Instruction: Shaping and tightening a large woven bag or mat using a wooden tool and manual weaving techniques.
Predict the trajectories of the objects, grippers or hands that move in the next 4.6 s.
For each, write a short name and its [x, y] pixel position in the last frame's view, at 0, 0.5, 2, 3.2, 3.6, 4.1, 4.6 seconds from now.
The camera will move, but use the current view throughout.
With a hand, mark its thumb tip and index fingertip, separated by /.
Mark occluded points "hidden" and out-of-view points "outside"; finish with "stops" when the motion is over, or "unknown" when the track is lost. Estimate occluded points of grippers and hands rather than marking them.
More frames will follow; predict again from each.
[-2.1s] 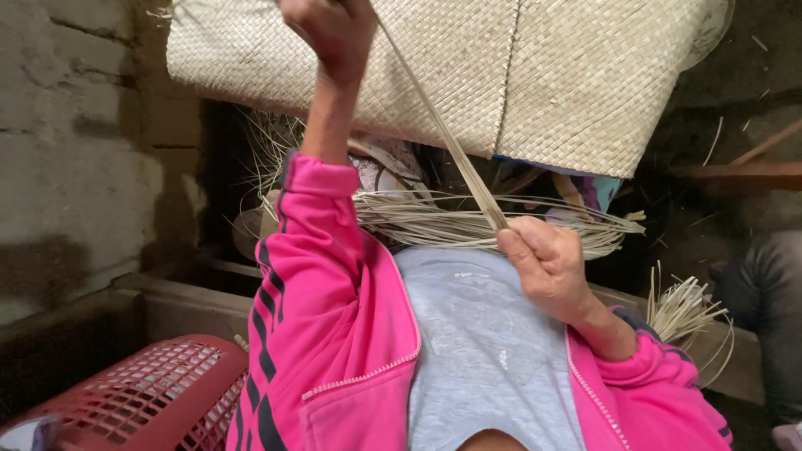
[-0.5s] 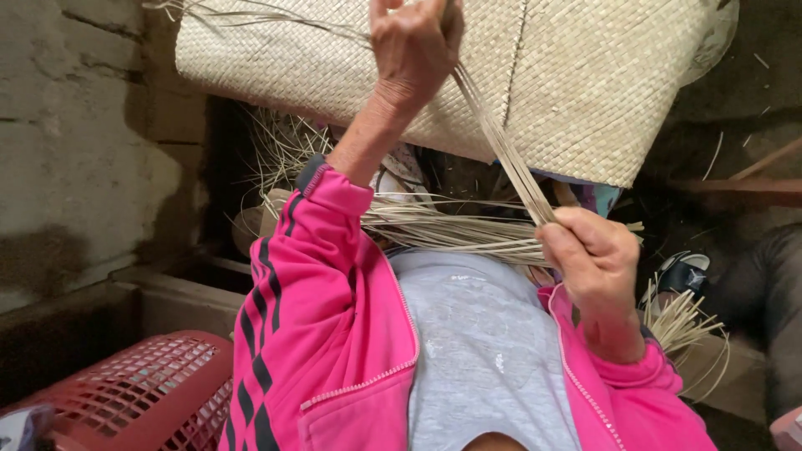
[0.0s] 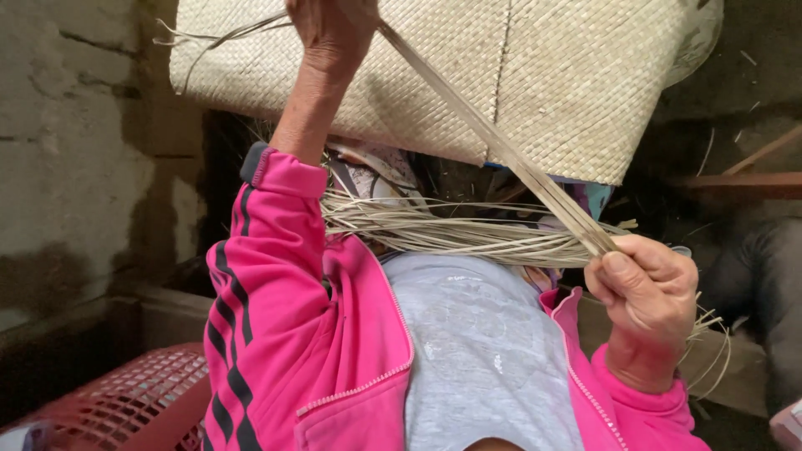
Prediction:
flat wooden scraper stick: [403, 10] [359, 4] hidden hidden [508, 181] outside [501, 63]
small bunch of pale leaf strips: [457, 100] [475, 68] [454, 76] [476, 38] [442, 50] [461, 68] [493, 109]
right hand: [617, 259]/[605, 244] [596, 187]/[586, 197] [542, 200]/[532, 197] [604, 196]/[593, 199] [556, 147]/[555, 166] [507, 185]/[503, 208] [538, 180]/[530, 172]

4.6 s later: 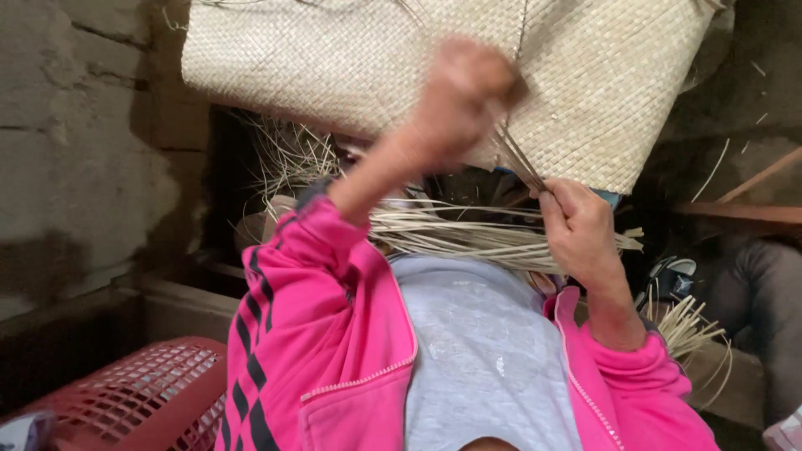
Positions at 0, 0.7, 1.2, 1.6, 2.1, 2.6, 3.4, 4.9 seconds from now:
flat wooden scraper stick: [511, 90] [529, 38] [402, 17] [431, 19] [565, 67] [574, 62] hidden [465, 73]
small bunch of pale leaf strips: [501, 132] [515, 131] [504, 151] [584, 122] [429, 98] [430, 90] [473, 96] [493, 121]
left hand: [512, 77]/[512, 89] [528, 51]/[511, 77] outside [443, 4]/[440, 26] [542, 105]/[518, 125] [547, 104]/[522, 123] [482, 37]/[472, 56] [446, 65]/[486, 92]
right hand: [544, 202]/[536, 193] [563, 277]/[558, 269] [707, 362]/[687, 362] unknown

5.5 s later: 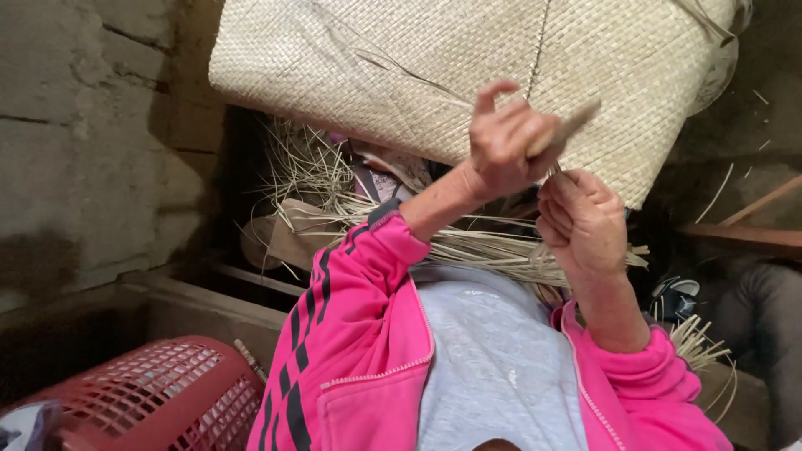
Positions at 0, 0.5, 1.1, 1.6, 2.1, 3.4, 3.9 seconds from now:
flat wooden scraper stick: [561, 135] [422, 14] [589, 159] [518, 43] hidden hidden [586, 148]
small bunch of pale leaf strips: [451, 94] [481, 101] [447, 82] [500, 126] [479, 105] [474, 101] [444, 87]
left hand: [568, 115]/[556, 144] outside/[433, 24] [566, 192]/[539, 186] [509, 50]/[499, 61] unknown
right hand: [559, 178]/[553, 193] [546, 223]/[537, 231] [535, 198]/[527, 213] [553, 227]/[545, 229] [585, 219]/[576, 227] [559, 232]/[554, 234] [538, 204]/[532, 223]

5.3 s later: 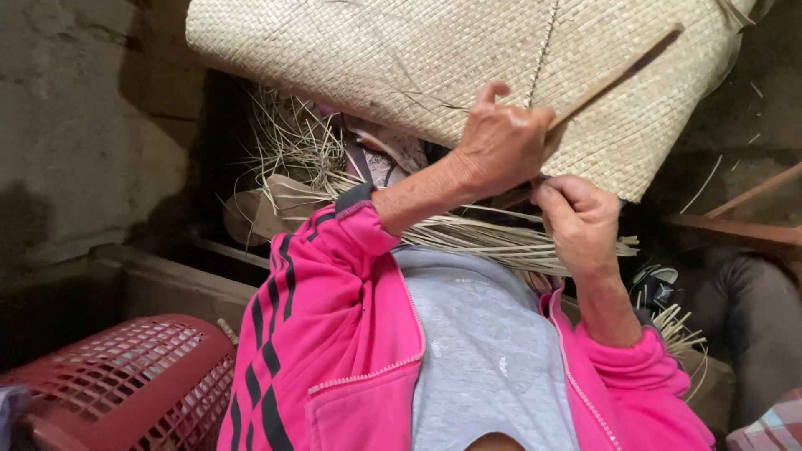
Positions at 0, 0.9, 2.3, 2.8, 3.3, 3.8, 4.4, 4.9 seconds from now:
flat wooden scraper stick: [591, 94] [449, 18] hidden [586, 136] hidden hidden [460, 132] outside
small bunch of pale leaf strips: [457, 108] [528, 111] [479, 132] [458, 129] [501, 147] [534, 140] [512, 151] [492, 143]
left hand: [557, 128]/[536, 140] [488, 21]/outside unknown
right hand: [544, 194]/[538, 210] [589, 226]/[581, 235] [564, 235]/[557, 237] [533, 208]/[530, 225] [602, 281]/[596, 281] [598, 237]/[593, 244] [548, 227]/[545, 233] [596, 266]/[594, 268]

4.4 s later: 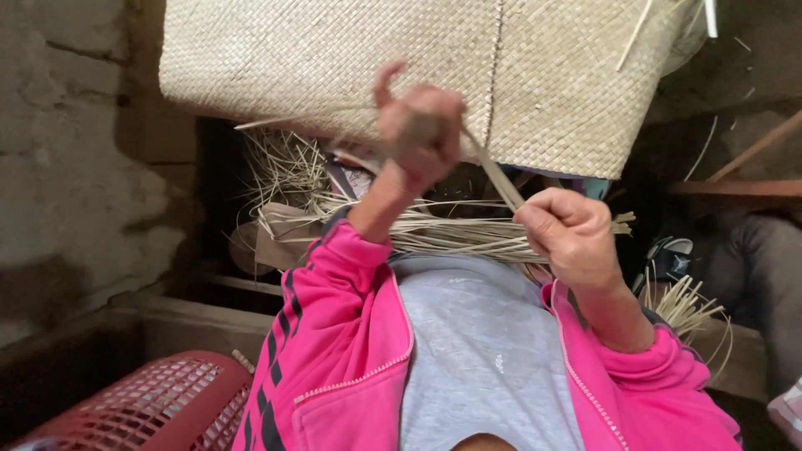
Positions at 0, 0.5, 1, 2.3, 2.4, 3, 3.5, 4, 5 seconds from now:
flat wooden scraper stick: [416, 133] [284, 18] hidden [307, 44] [416, 92] [239, 95] [399, 132] [337, 115] [536, 144]
small bunch of pale leaf strips: [474, 144] [456, 138] [511, 166] [713, 214] [732, 218] [485, 145] [457, 106] [410, 153] [405, 76]
left hand: [433, 122]/[435, 90] outside/[322, 21] outside [343, 54]/[349, 81] [418, 116]/[433, 112] [253, 80]/[277, 105] [424, 160]/[426, 138] [384, 117]/[392, 134] [539, 165]/[526, 157]
right hand: [526, 214]/[523, 220] [581, 247]/[579, 249] [619, 249]/[611, 249] unknown

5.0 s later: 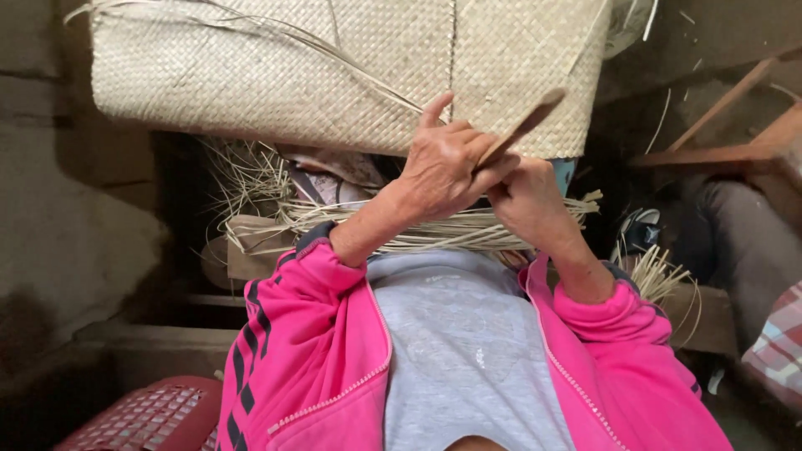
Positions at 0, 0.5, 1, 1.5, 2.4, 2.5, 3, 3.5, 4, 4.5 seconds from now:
flat wooden scraper stick: [508, 140] [444, 84] [473, 151] [454, 129] [441, 108] [443, 105] [455, 113] [462, 115] [441, 90] [510, 139]
small bunch of pale leaf strips: [370, 79] [365, 95] [346, 120] [330, 129] [335, 108] [337, 106] [344, 111] [345, 114] [326, 113] [352, 111]
large folded woven mat: [351, 73] [351, 73] [378, 76] [375, 80] [394, 73] [390, 72] [379, 68] [367, 78] [337, 86] [337, 86]
left hand: [512, 161]/[499, 153] [459, 92]/[448, 125] [462, 162]/[449, 138] [451, 157]/[428, 151] [428, 133]/[423, 135] [430, 134]/[425, 136] [443, 145]/[426, 142] [445, 144]/[435, 141] [429, 106]/[418, 114] [503, 166]/[483, 155]
right hand: [490, 184]/[492, 184] [466, 196]/[487, 215] [504, 155]/[513, 133] [499, 151]/[500, 142] [491, 152]/[487, 145] [476, 154]/[475, 147] [518, 150]/[523, 137] [552, 139]/[571, 109] [486, 171]/[484, 152] [498, 169]/[500, 189]

